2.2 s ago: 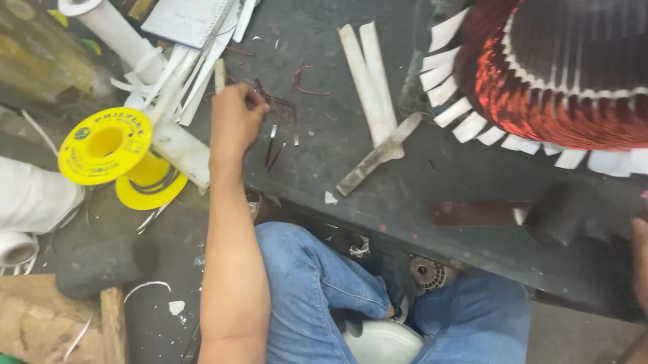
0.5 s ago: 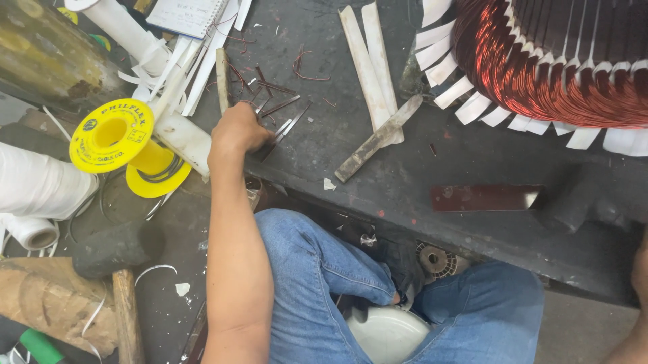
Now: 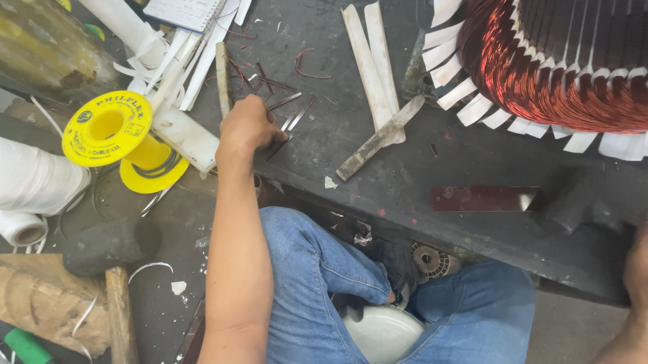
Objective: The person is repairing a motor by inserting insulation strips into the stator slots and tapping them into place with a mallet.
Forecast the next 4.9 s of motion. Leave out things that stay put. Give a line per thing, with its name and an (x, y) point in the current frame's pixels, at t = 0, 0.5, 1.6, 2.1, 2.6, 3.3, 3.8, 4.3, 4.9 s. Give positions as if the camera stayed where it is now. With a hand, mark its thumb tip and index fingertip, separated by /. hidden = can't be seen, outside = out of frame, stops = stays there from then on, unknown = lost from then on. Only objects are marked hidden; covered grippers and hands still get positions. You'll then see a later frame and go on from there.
black rubber mallet with taped handle: (612, 215) (612, 215) (612, 215) (612, 215) (612, 215) (612, 215) (612, 215) (612, 215) outside
wide flat dark brown fiber strip: (486, 199) (486, 199) (486, 199) (486, 199) (486, 199) (486, 199) (486, 199) (486, 199) (520, 216)
thin brown slot wedge strip: (274, 146) hidden (567, 79) (549, 77) (545, 75) (551, 72) (552, 74) hidden hidden
left hand: (281, 136)/(272, 125) (289, 129)/(286, 127) (415, 166)/(423, 144) (402, 173)/(405, 156) (397, 173)/(397, 158) (399, 177)/(399, 160) (396, 178)/(397, 162) (451, 203)/(448, 183) (477, 221)/(482, 203)

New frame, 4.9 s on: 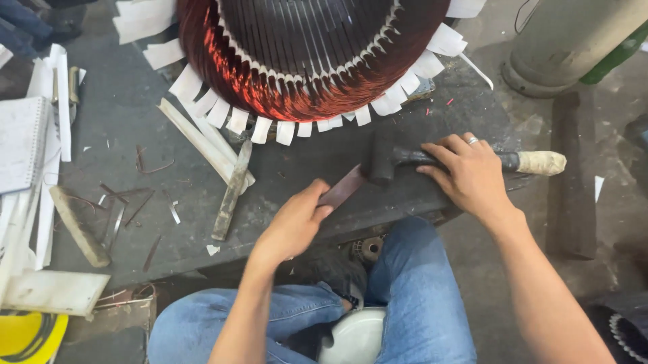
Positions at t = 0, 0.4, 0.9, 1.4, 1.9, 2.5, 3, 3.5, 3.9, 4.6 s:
black rubber mallet with taped handle: (451, 160) (456, 158) (466, 177) (435, 251) (426, 237) (424, 198) (435, 204) (443, 226) (447, 222) (445, 219)
wide flat dark brown fiber strip: (340, 190) (342, 168) (333, 152) (329, 146) (327, 146) (329, 140) (331, 133) stops
left hand: (328, 208)/(328, 192) (342, 177)/(339, 147) (319, 119)/(329, 103) (314, 114)/(322, 96) (311, 112)/(321, 97) (313, 108)/(324, 93) (313, 102)/(321, 88) (311, 101)/(321, 86) (312, 97)/(321, 84) (310, 92)/(323, 89)
right hand: (423, 165)/(425, 149) (419, 169)/(425, 149) (421, 190)/(425, 166) (400, 277)/(386, 249) (393, 255)/(378, 229) (396, 224)/(384, 196) (403, 230)/(390, 199) (416, 247)/(399, 214) (422, 247)/(407, 210) (415, 245)/(408, 212)

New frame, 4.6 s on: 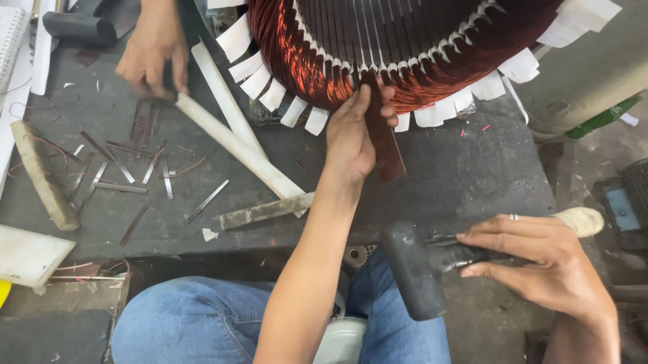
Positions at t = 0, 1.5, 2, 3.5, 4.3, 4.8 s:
black rubber mallet with taped handle: (481, 251) (467, 257) (467, 238) (542, 246) (531, 229) (504, 193)
wide flat dark brown fiber strip: (382, 129) (378, 126) (378, 125) (344, 120) (346, 121) (350, 123)
left hand: (367, 84)/(380, 84) (365, 95)/(385, 83) (362, 89)/(382, 80) (352, 86)/(341, 111) (354, 91)/(347, 119) (353, 85)/(344, 110)
right hand: (464, 277)/(463, 240) (464, 286)/(458, 243) (462, 271)/(455, 233) (457, 271)/(456, 242) (450, 274)/(446, 248) (433, 221)/(437, 192)

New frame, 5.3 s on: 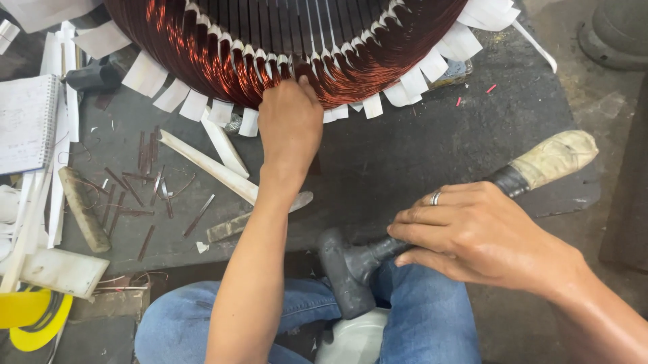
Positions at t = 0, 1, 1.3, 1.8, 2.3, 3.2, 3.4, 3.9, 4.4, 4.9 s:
black rubber mallet with taped handle: (435, 224) (408, 207) (409, 208) (505, 185) (446, 197) (496, 237) (439, 162) (335, 66) (327, 97) (475, 164)
wide flat dark brown fiber strip: (308, 116) (305, 110) (304, 108) (275, 182) (308, 230) (312, 49) (314, 46) (309, 50) (318, 61) (359, 165)
left hand: (300, 80)/(303, 111) (298, 69)/(301, 99) (298, 69)/(300, 100) (264, 127)/(295, 162) (313, 237)/(327, 208) (332, 91)/(330, 95) (330, 88)/(326, 88) (333, 89)/(325, 89) (330, 97)/(331, 94) (348, 213)/(356, 212)
right hand: (394, 264)/(393, 231) (385, 232)/(382, 196) (381, 234)/(383, 204) (473, 175)/(478, 158) (352, 269)/(347, 249) (494, 250)/(515, 232) (449, 203)/(465, 107) (350, 86)/(346, 30) (347, 106)/(337, 59) (477, 191)/(500, 130)

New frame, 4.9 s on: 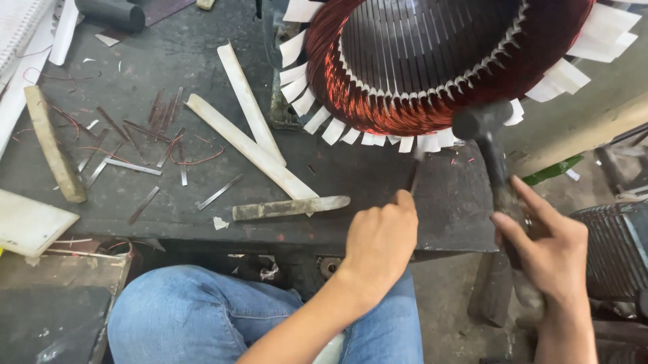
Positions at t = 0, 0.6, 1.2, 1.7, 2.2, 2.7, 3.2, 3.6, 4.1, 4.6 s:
black rubber mallet with taped handle: (504, 197) (476, 208) hidden hidden hidden hidden (491, 225) stops
wide flat dark brown fiber strip: (415, 180) (392, 187) stops
thin brown slot wedge strip: (148, 132) (148, 132) (148, 132) (148, 132) (144, 132) (142, 115) (233, 134) (391, 105) (386, 97) (386, 97)
thin glossy slot wedge strip: (219, 192) (219, 192) (219, 192) (224, 192) (233, 186) stops
long white plastic strip: (251, 150) (249, 155) (263, 131) stops
left hand: (391, 217)/(399, 217) (296, 160)/(284, 159) (117, 130)/(124, 135) (109, 127)/(118, 132) (61, 130)/(75, 131) (70, 110)/(99, 121) (226, 129)/(232, 142) (246, 151)/(244, 158) (248, 163)/(244, 169) (249, 167)/(246, 172)
right hand: (497, 217)/(518, 180) (449, 226)/(449, 207) (253, 169)/(244, 159) (237, 184)/(238, 181) (163, 133)/(168, 129) (167, 133)/(173, 131) (239, 155)/(236, 132) (388, 120)/(396, 105) (384, 107)/(385, 104) (385, 106)/(385, 106)

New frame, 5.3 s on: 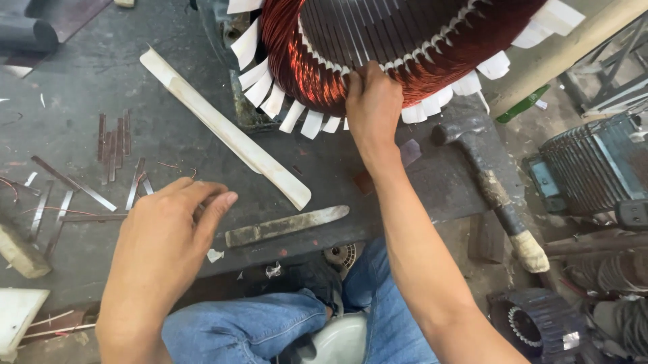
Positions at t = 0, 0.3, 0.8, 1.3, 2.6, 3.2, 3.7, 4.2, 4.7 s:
black rubber mallet with taped handle: (489, 185) (489, 185) (489, 185) (489, 185) (536, 246) (506, 262) (475, 243) (478, 201) (475, 197)
wide flat dark brown fiber strip: (387, 168) (387, 168) (387, 168) (387, 168) (375, 136) (373, 133) (370, 130) (367, 126) (362, 125)
thin brown slot wedge strip: (356, 67) (360, 81) (362, 78) hidden hidden hidden hidden hidden hidden
left hand: (230, 198)/(225, 198) (231, 203)/(226, 202) (232, 203)/(227, 204) (264, 208)/(263, 200) (367, 112)/(378, 116) (375, 113)/(368, 96) (370, 105)/(371, 99) (367, 95)/(369, 95) (363, 88)/(358, 78)
right hand: (357, 74)/(362, 87) (361, 90)/(367, 107) (358, 88)/(364, 100) (432, 126)/(435, 120) (537, 269)/(522, 252) (493, 301)/(462, 280) (457, 270)/(419, 242) (458, 241)/(420, 216) (453, 220)/(422, 188)

